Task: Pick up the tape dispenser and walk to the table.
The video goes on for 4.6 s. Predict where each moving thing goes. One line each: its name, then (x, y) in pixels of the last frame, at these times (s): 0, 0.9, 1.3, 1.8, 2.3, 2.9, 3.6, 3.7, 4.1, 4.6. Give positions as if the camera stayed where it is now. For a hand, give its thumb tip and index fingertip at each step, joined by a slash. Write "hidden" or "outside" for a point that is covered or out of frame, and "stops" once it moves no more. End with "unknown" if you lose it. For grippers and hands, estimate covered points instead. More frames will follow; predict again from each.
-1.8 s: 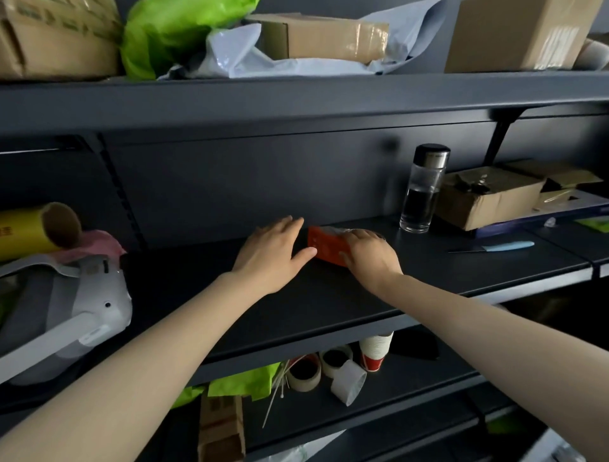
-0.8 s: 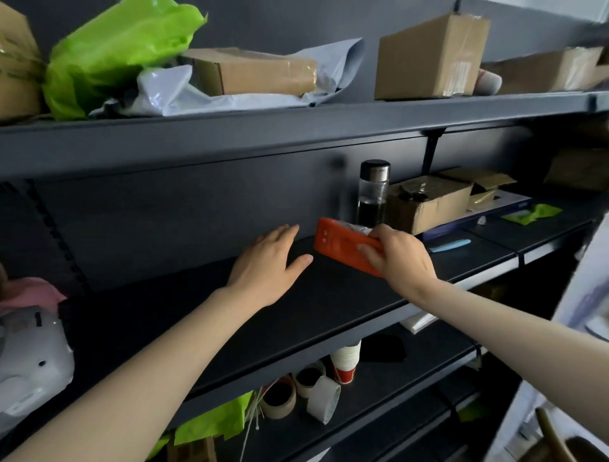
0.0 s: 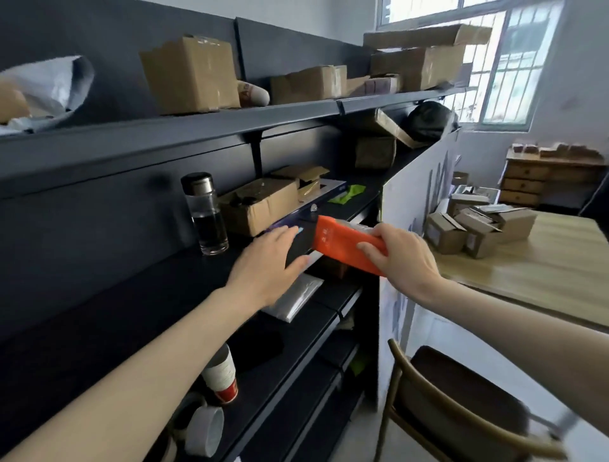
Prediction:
orange tape dispenser: (354, 245) outside outside outside outside outside outside outside outside outside
left hand: (309, 251)/(297, 220) (568, 229)/(548, 200) outside/(592, 189) outside outside outside outside outside outside outside
right hand: (360, 240)/(369, 239) outside outside outside outside outside outside outside outside outside

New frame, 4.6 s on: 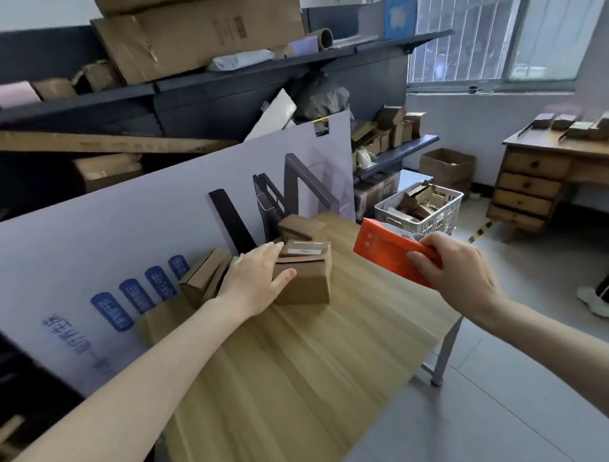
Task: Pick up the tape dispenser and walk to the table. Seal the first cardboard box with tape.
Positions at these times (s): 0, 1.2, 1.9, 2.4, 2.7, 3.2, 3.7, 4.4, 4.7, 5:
orange tape dispenser: (397, 252) (302, 203) (309, 219) (319, 225) (322, 230) (320, 249) (317, 256) (312, 260) (309, 265) (307, 266)
small brown cardboard box: (302, 281) (302, 281) (302, 281) (304, 275) (304, 281) (314, 304) (316, 306) (314, 312) stops
left hand: (293, 266)/(280, 239) (267, 230)/(247, 223) (284, 252)/(270, 247) (297, 257)/(291, 254) (298, 267)/(292, 262) (305, 291)/(294, 287) (293, 288)/(287, 287) (283, 269)/(287, 269) (280, 275)/(281, 276) (276, 290)/(277, 285)
right hand: (410, 253)/(418, 250) (309, 199)/(311, 199) (316, 216)/(320, 215) (326, 224)/(328, 222) (329, 229)/(332, 227) (328, 246)/(330, 246) (325, 253)/(327, 252) (320, 257)/(322, 253) (315, 259)/(318, 260) (309, 260)/(315, 260)

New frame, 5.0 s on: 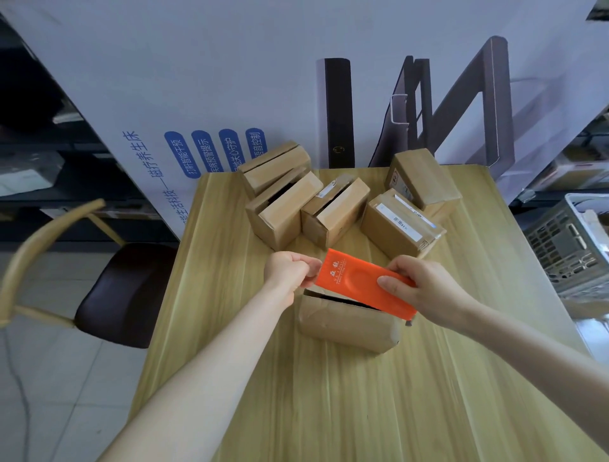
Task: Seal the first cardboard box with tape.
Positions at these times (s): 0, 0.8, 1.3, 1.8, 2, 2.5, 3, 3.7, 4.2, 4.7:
orange tape dispenser: (368, 284) (383, 296) (362, 297) (361, 299) (361, 300) (362, 301) (352, 304) (348, 315) (388, 336) (354, 305)
small brown cardboard box: (349, 319) (349, 319) (349, 319) (349, 319) (349, 319) (349, 319) (344, 323) (338, 328) (336, 323) (310, 302)
left hand: (313, 272)/(318, 267) (290, 282)/(291, 279) (285, 285)/(284, 288) (291, 293)/(288, 296) (298, 297)/(293, 297) (288, 292)/(284, 292) (298, 287)/(300, 306) (314, 270)/(305, 292) (312, 269)/(304, 294) (278, 254)/(275, 266)
right hand: (378, 279)/(386, 284) (386, 281)/(404, 289) (356, 281)/(374, 283) (353, 282)/(371, 285) (358, 283)/(374, 287) (357, 283)/(372, 287) (351, 288)/(369, 296) (351, 300)/(367, 310) (392, 323)/(408, 337) (358, 294)/(373, 304)

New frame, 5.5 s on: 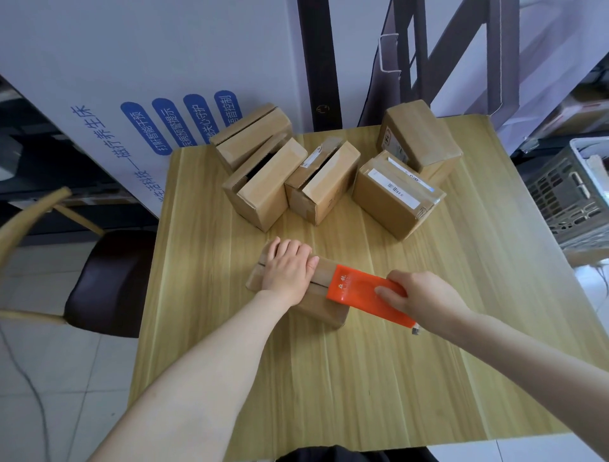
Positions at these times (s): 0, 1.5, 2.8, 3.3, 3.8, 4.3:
orange tape dispenser: (373, 296) (421, 317) (389, 298) (387, 296) (382, 297) (403, 282)
small brown cardboard box: (299, 285) (303, 287) (301, 286) (301, 288) (301, 288) (303, 301)
left hand: (312, 253)/(307, 258) (333, 260)/(325, 269) (333, 260)/(325, 267) (333, 259)/(326, 268) (334, 260)/(326, 268) (323, 263)/(318, 272)
right hand: (379, 285)/(392, 294) (428, 308)/(438, 314) (380, 272)/(398, 283) (382, 271)/(392, 282) (383, 276)/(384, 284) (411, 261)/(429, 285)

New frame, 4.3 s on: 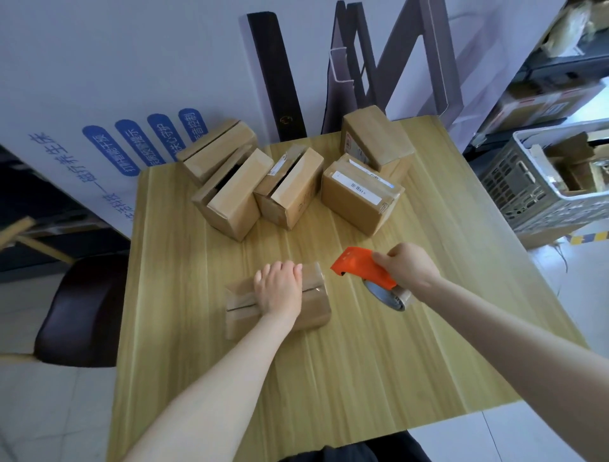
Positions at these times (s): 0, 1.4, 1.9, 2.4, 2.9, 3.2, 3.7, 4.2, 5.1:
orange tape dispenser: (371, 272) (382, 284) (376, 286) (372, 288) (359, 277) (364, 272) (384, 279) (384, 280) (370, 281)
small brown cardboard box: (278, 301) (291, 325) stops
left hand: (296, 263)/(293, 273) (329, 247)/(339, 254) (328, 259)/(331, 257) (322, 257)/(325, 261) (310, 250)/(310, 250) (295, 247)/(295, 243) (282, 249)/(284, 245) (283, 262)/(285, 256) (285, 265)/(281, 263)
right hand: (377, 253)/(394, 272) (397, 273)/(397, 290) (392, 276)/(391, 290) (396, 279)/(388, 287) (375, 272)/(375, 283) (377, 265)/(381, 277) (396, 272)/(401, 287) (388, 267)/(399, 279) (371, 268)/(387, 282)

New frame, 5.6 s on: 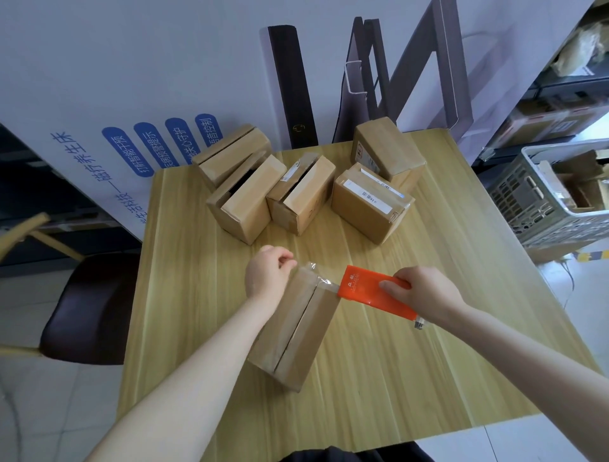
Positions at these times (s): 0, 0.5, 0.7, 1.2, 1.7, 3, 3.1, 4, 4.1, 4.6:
orange tape dispenser: (380, 292) (381, 294) (384, 296) (388, 305) (360, 307) (357, 282) (357, 281) (356, 282) (356, 282) (376, 265)
small brown cardboard box: (294, 327) (297, 328) (296, 327) (300, 328) (302, 328) (329, 300) (329, 299) (325, 298) (325, 298) (333, 301)
left hand: (294, 261)/(291, 258) (328, 309)/(328, 279) (325, 309)/(327, 282) (325, 309)/(329, 282) (334, 312)/(327, 278) (298, 269)/(300, 250) (292, 264)/(294, 254) (274, 293)/(277, 291) (270, 295)/(276, 292) (306, 259)/(311, 265)
right hand: (383, 280)/(397, 293) (387, 282)/(397, 296) (391, 287)/(400, 299) (390, 293)/(410, 308) (362, 289)/(368, 305) (365, 272)/(373, 288) (365, 272)/(372, 287) (364, 274)/(372, 290) (365, 274)/(372, 290) (387, 258)/(391, 278)

